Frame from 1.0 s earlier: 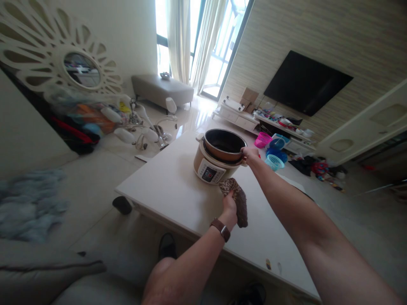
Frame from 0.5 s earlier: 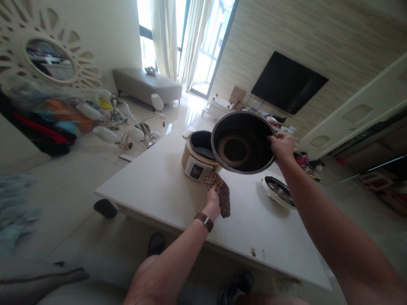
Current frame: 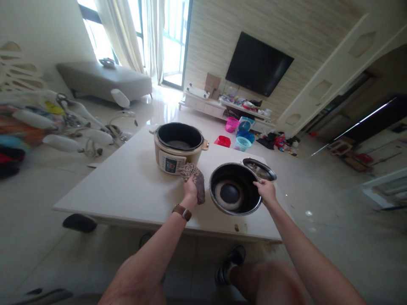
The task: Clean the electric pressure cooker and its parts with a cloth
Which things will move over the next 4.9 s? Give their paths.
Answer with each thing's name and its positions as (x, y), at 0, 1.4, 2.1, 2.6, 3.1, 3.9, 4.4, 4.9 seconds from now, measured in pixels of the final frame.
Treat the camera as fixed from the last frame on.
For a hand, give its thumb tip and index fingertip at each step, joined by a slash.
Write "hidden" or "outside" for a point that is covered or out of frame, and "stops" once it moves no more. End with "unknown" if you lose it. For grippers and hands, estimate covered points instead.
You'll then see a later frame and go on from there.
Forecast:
black inner cooking pot: (235, 189) (221, 189) (221, 190) (221, 188) (228, 193) stops
brown patterned cloth: (195, 180) (219, 189) (217, 193) (219, 194) (222, 198) (220, 197) (220, 196) (235, 196)
left hand: (193, 174)/(196, 174) (219, 199)/(222, 197) (217, 198)/(219, 194) (222, 205)/(226, 202) (221, 209)/(226, 206) (221, 205)/(224, 203) (219, 207)/(225, 205) (237, 203)/(240, 199)
right hand: (251, 178)/(258, 186) (241, 192)/(241, 187) (242, 190)/(236, 178) (243, 190)/(241, 182) (247, 189)/(241, 177) (246, 190)/(242, 177) (247, 186)/(245, 177) (248, 189)/(243, 177)

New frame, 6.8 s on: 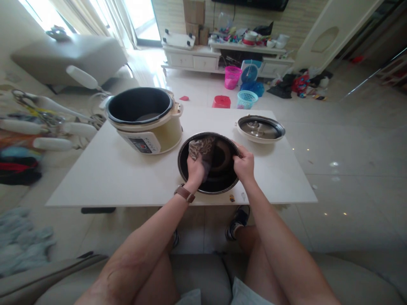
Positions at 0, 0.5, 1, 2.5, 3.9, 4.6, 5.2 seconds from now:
black inner cooking pot: (209, 163) (208, 160) (209, 159) (217, 160) (214, 165) stops
brown patterned cloth: (202, 152) (212, 165) (208, 169) (233, 174) (228, 171) (212, 175) (212, 175)
left hand: (201, 153)/(200, 145) (216, 174)/(225, 166) (210, 176)/(219, 169) (230, 181)/(240, 180) (228, 178)/(236, 174) (211, 184)/(218, 185) (211, 185)/(220, 184)
right hand: (234, 158)/(227, 142) (232, 157)/(228, 143) (234, 157)/(230, 143) (244, 159)/(238, 145) (240, 160)/(232, 150) (239, 157)/(234, 141) (241, 158)/(231, 144)

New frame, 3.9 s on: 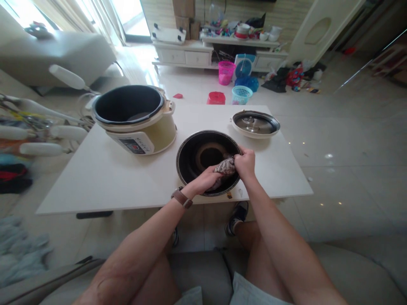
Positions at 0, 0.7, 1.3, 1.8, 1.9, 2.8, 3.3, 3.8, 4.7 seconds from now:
brown patterned cloth: (224, 168) (208, 173) (208, 173) (217, 170) (219, 169) (203, 166) (207, 167) stops
left hand: (224, 175)/(232, 170) (207, 182)/(215, 183) (207, 183)/(217, 181) unknown
right hand: (236, 157)/(227, 146) (234, 153)/(229, 137) (236, 155)/(226, 141) (232, 156)/(223, 144) (232, 156)/(224, 145) (230, 152)/(224, 134) (231, 152)/(223, 136) stops

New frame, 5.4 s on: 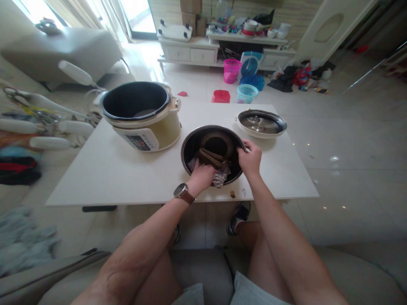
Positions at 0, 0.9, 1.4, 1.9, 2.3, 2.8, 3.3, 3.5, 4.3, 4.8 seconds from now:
brown patterned cloth: (211, 166) (221, 163) (212, 169) stops
left hand: (211, 176)/(221, 174) (220, 169)/(229, 160) (212, 176)/(223, 175) stops
right hand: (238, 147)/(235, 141) (236, 152)/(228, 136) stops

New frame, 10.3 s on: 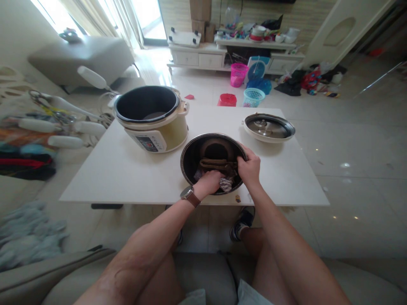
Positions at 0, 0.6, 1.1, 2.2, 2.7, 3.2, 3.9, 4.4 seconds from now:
left hand: (217, 181)/(227, 181) (217, 181)/(227, 180) (217, 181)/(227, 181) (217, 181)/(227, 181) (217, 181)/(227, 181) (215, 175)/(226, 174) (217, 175)/(230, 172) (215, 178)/(223, 178)

